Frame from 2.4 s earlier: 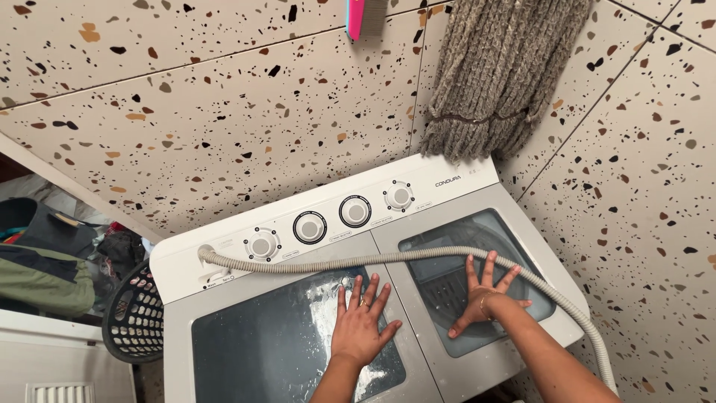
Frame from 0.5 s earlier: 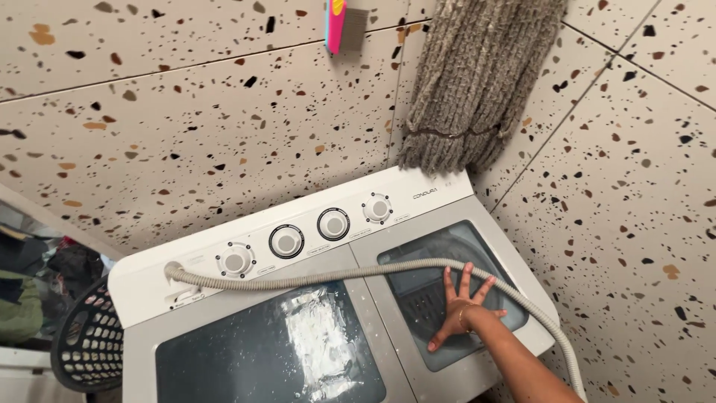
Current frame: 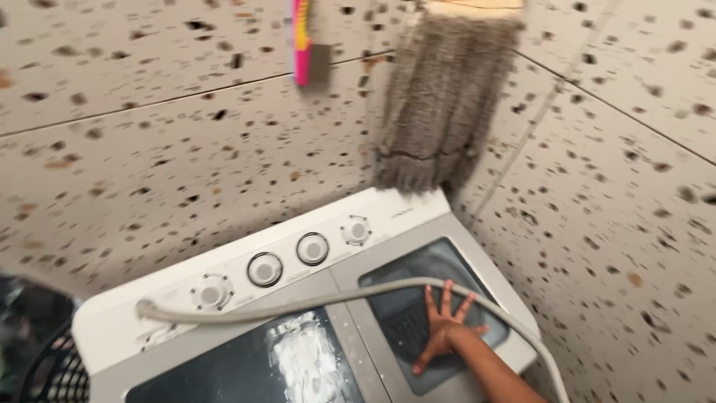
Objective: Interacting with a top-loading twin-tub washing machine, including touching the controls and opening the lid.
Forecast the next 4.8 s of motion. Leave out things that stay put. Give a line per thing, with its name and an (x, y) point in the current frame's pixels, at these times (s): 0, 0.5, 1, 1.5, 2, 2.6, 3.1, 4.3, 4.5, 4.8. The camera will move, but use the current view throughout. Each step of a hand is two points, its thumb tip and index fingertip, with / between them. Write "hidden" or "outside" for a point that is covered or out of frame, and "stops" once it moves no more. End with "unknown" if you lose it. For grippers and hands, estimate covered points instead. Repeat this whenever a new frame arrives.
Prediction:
large grey wash tub lid with window: (244, 381) (244, 381) (244, 381) (244, 381) (244, 381) (244, 381) (244, 381) (244, 381) outside outside
left hand: (449, 363)/(459, 287) outside/(357, 348) (385, 359)/(357, 307) (386, 357)/(361, 307) (382, 358)/(360, 307) (275, 400)/(256, 363) (272, 402)/(254, 366) outside outside outside
right hand: (416, 370)/(433, 284) (419, 381)/(425, 292) (414, 375)/(426, 287) (417, 376)/(427, 289) (425, 372)/(433, 288) (435, 361)/(444, 283) (433, 364)/(444, 286) (435, 363)/(446, 284) (435, 364)/(445, 285) (431, 356)/(442, 286)

